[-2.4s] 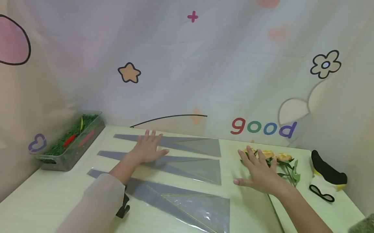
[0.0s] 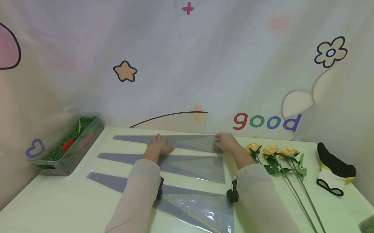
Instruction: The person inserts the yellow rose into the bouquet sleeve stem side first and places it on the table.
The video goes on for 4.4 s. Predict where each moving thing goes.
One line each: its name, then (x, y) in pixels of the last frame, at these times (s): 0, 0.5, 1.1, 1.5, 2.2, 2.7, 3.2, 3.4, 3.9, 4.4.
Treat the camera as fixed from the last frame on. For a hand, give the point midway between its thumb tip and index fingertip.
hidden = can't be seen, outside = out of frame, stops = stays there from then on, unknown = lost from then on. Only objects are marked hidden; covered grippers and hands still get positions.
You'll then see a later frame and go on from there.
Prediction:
right hand: (214, 140) (215, 143) (218, 137) (220, 134) (220, 136) stops

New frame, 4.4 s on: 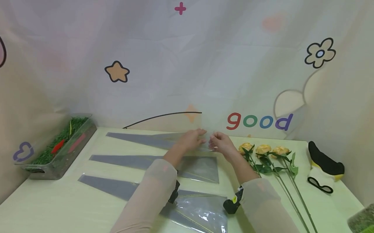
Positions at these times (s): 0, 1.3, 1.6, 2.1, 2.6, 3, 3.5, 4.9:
yellow rose with stem: (257, 170) (257, 170) (257, 170) (257, 170) (257, 170) (257, 170) (256, 173) (255, 156)
right hand: (211, 137) (221, 133) (239, 137) (260, 155) (259, 171) (257, 172) (256, 173) (253, 155)

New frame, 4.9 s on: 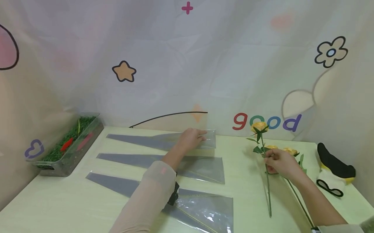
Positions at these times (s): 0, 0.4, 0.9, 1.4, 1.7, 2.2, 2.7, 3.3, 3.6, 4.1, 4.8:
yellow rose with stem: (265, 157) (268, 150) (272, 139) (275, 133) (280, 132) (286, 133) (281, 133) (272, 133) (267, 132) (259, 131) (249, 130)
right hand: (260, 156) (264, 147) (269, 135) (270, 130) (275, 129) (277, 130) (274, 130) (267, 129) (262, 129) (255, 128) (248, 127)

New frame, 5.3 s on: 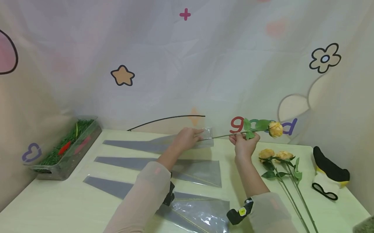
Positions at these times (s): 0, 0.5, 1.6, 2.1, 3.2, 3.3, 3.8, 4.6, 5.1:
yellow rose with stem: (241, 133) (234, 133) (223, 133) (220, 134) (217, 135) (214, 135) (214, 134) (212, 136) (209, 136)
right hand: (240, 130) (233, 130) (224, 130) stops

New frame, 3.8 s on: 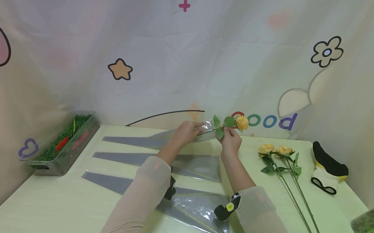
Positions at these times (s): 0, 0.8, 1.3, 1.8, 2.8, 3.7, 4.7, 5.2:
clear and gray bouquet sleeve: (162, 138) (161, 138) (161, 138) (160, 137) (160, 138) (156, 143) (158, 141) (159, 141)
yellow rose with stem: (214, 129) (212, 131) (208, 131) (206, 131) (202, 132) (200, 133) stops

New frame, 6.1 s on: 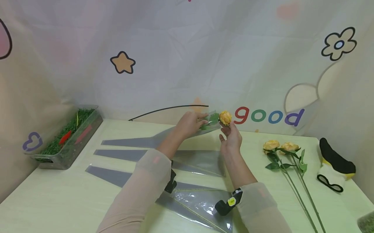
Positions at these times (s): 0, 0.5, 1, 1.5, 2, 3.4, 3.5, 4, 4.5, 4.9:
clear and gray bouquet sleeve: (162, 136) (162, 135) (162, 134) (163, 133) (165, 132) (165, 132) (165, 132) (165, 131) (167, 128) (165, 131)
yellow rose with stem: (200, 126) (198, 126) (198, 124) (196, 124) (195, 124) (191, 127) (190, 126) hidden hidden hidden
right hand: (228, 121) (226, 121) (223, 122) (220, 123) (220, 122) (218, 123) (217, 123) (213, 122) (209, 124) (207, 126)

